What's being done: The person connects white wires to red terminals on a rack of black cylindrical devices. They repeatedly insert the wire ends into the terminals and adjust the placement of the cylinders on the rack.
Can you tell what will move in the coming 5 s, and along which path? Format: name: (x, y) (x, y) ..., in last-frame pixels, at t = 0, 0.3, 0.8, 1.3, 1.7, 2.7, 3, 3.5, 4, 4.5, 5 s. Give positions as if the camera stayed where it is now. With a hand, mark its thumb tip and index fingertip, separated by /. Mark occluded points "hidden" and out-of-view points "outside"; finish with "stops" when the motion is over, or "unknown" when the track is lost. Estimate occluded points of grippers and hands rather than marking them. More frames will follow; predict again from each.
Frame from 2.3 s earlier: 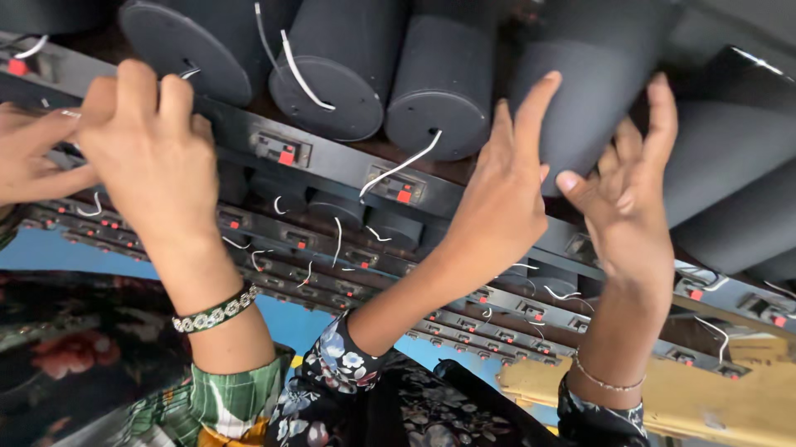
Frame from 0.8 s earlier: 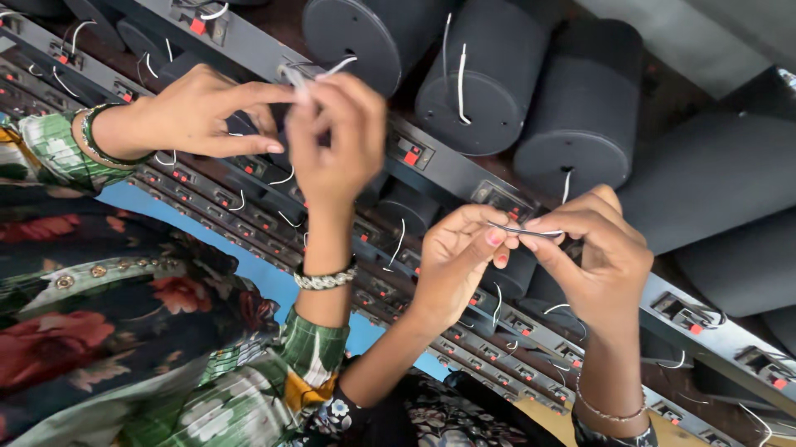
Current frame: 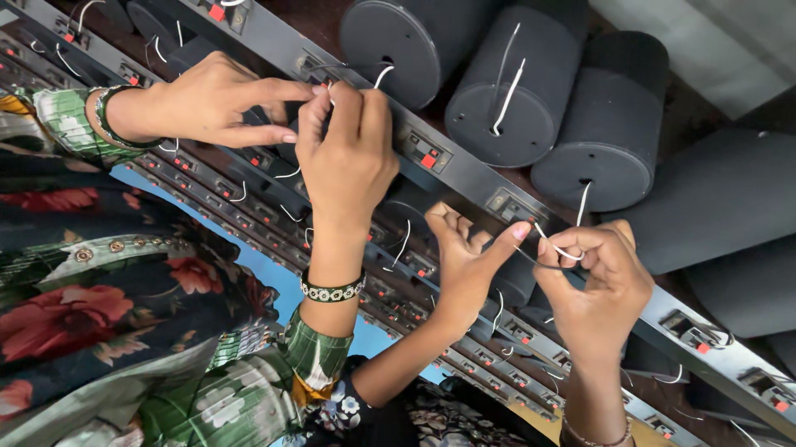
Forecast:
black cylindrical light fixture with wires: (606, 124) (606, 124) (606, 124) (606, 124) (606, 124) (622, 107) (599, 126) (634, 88) (626, 129) stops
left hand: (521, 231)/(468, 204) (520, 233)/(467, 200) (506, 224)/(472, 191) (505, 225)/(464, 185) (506, 224)/(464, 195) (655, 126)/(611, 41) (651, 120)/(635, 79) (680, 95)/(643, 4) (429, 38)/(412, 31) (445, 57)/(457, 53) (393, 157)/(398, 140)
right hand: (538, 249)/(555, 244) (535, 246)/(552, 243) (594, 235)/(606, 221) (533, 232)/(550, 231) (529, 240)/(545, 232) (704, 312)/(704, 287) (688, 312)/(690, 300) (632, 325)/(634, 318) (526, 195)/(536, 178) (456, 114)/(462, 112) (459, 164)/(470, 142)

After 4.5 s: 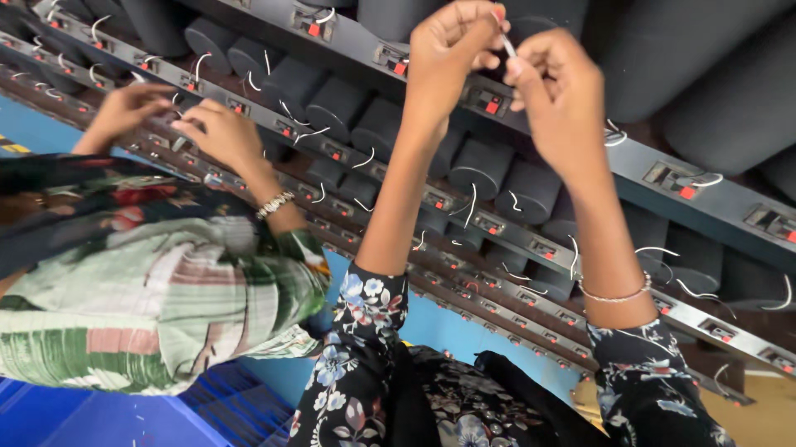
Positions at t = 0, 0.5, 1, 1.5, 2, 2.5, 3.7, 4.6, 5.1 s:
black cylindrical light fixture with wires: (545, 22) (545, 22) (545, 22) (545, 22) (545, 22) (545, 22) (545, 22) (564, 60) hidden
left hand: (496, 19)/(505, 14) (465, 107)/(466, 94) (509, 74)/(513, 76) (486, 115)/(498, 143) (491, 112)/(504, 151) (485, 111)/(498, 148) (475, 106)/(488, 148) unknown
right hand: (513, 60)/(517, 58) (520, 101)/(528, 81) (529, 85)/(537, 78) (507, 111)/(516, 111) (502, 103)/(511, 109) (496, 106)/(502, 99) (505, 114)/(501, 102) (574, 39)/(590, 53) (572, 64)/(581, 66)

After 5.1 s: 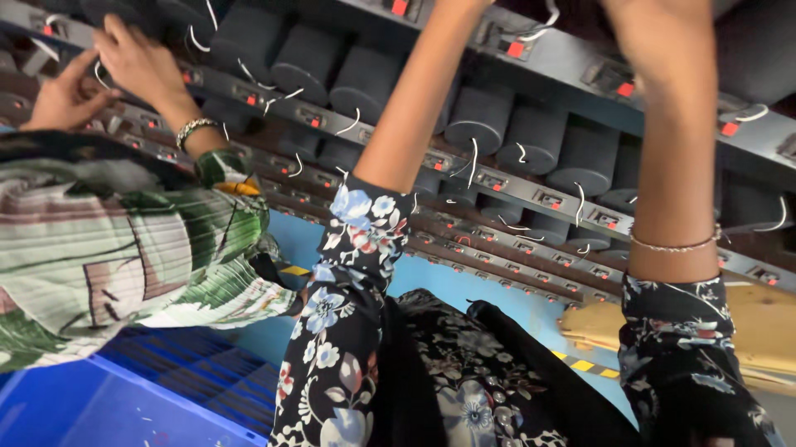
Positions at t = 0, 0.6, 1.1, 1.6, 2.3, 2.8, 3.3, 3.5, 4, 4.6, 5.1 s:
right hand: outside (644, 172)/(695, 124) outside outside outside outside outside outside outside outside outside

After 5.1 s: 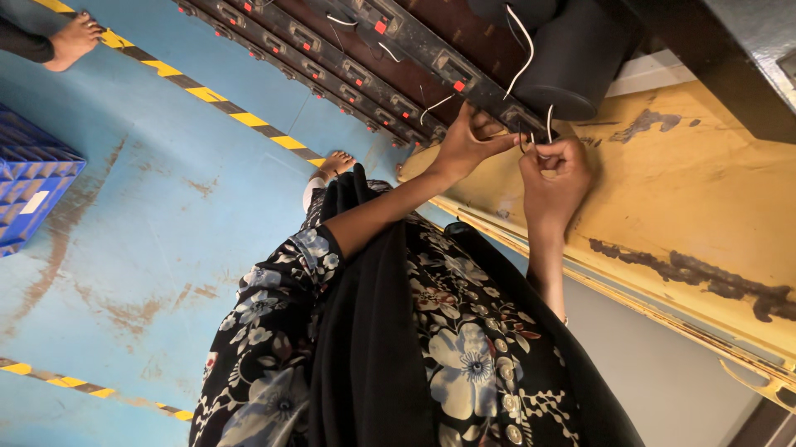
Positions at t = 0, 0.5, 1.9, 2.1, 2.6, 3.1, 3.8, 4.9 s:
black cylindrical light fixture with wires: (512, 10) (512, 10) outside outside outside (498, 3) stops
left hand: (514, 138)/(497, 99) (519, 142)/(492, 153) (497, 26)/(512, 5) (496, 27)/(499, 23) (466, 92)/(474, 75) (431, 89)/(449, 90) (451, 93)/(441, 72) (443, 84)/(440, 58)
right hand: (526, 149)/(540, 155) (552, 137)/(568, 136) (543, 111)/(564, 110) (512, 90)/(525, 60) (487, 83)/(482, 64) (456, 102)/(467, 94) (465, 96)/(476, 103) (483, 106)/(485, 95)

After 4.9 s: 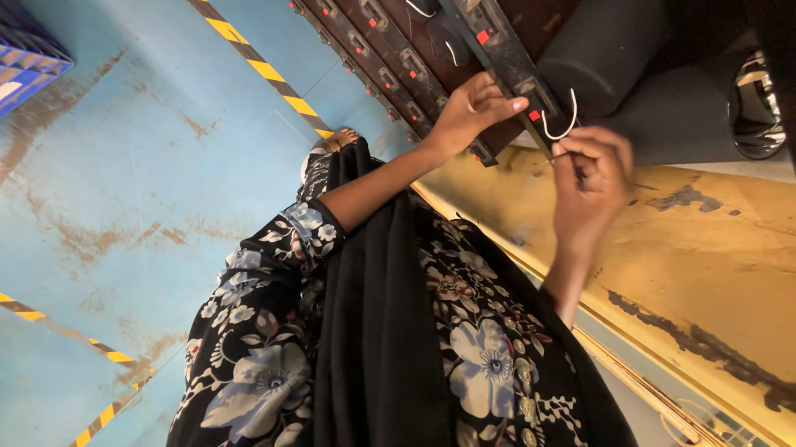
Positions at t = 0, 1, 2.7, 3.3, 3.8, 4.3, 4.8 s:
black cylindrical light fixture with wires: (603, 52) (603, 52) (678, 43) (652, 26) stops
left hand: (519, 108)/(519, 81) (519, 105)/(516, 86) (677, 68)/outside outside/(442, 8) (440, 14)/(433, 31) (467, 26)/outside (475, 40)/outside
right hand: (560, 144)/(569, 135) (527, 106)/(534, 117) (531, 185)/(530, 174) outside outside (487, 40)/(496, 44) (482, 35)/(490, 47)

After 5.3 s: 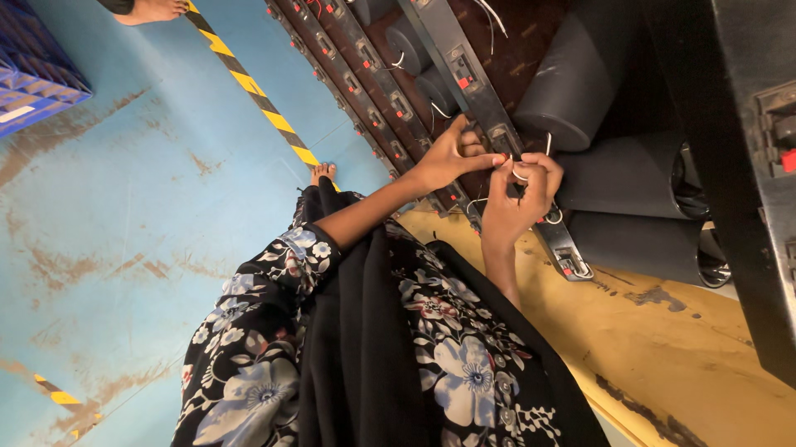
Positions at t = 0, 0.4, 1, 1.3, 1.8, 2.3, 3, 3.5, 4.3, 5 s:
black cylindrical light fixture with wires: (573, 84) (573, 84) (573, 84) (573, 84) (573, 84) (573, 84) (591, 82) stops
black cylindrical light fixture with wires: hidden hidden hidden hidden hidden hidden outside outside outside (514, 10)
left hand: (495, 160)/(484, 113) (490, 149)/(488, 114) (490, 148)/(491, 116) (488, 148)/(490, 112) (486, 149)/(489, 108) (482, 143)/(479, 121) outside unknown
right hand: (504, 160)/(513, 171) (526, 175)/(531, 166) (523, 155)/(524, 153) (499, 153)/(503, 149) (496, 149)/(501, 145) (542, 114)/(554, 117) (601, 60)/(696, 61) (560, 112)/(577, 91) (488, 72)/(490, 60) (457, 81)/(461, 75)

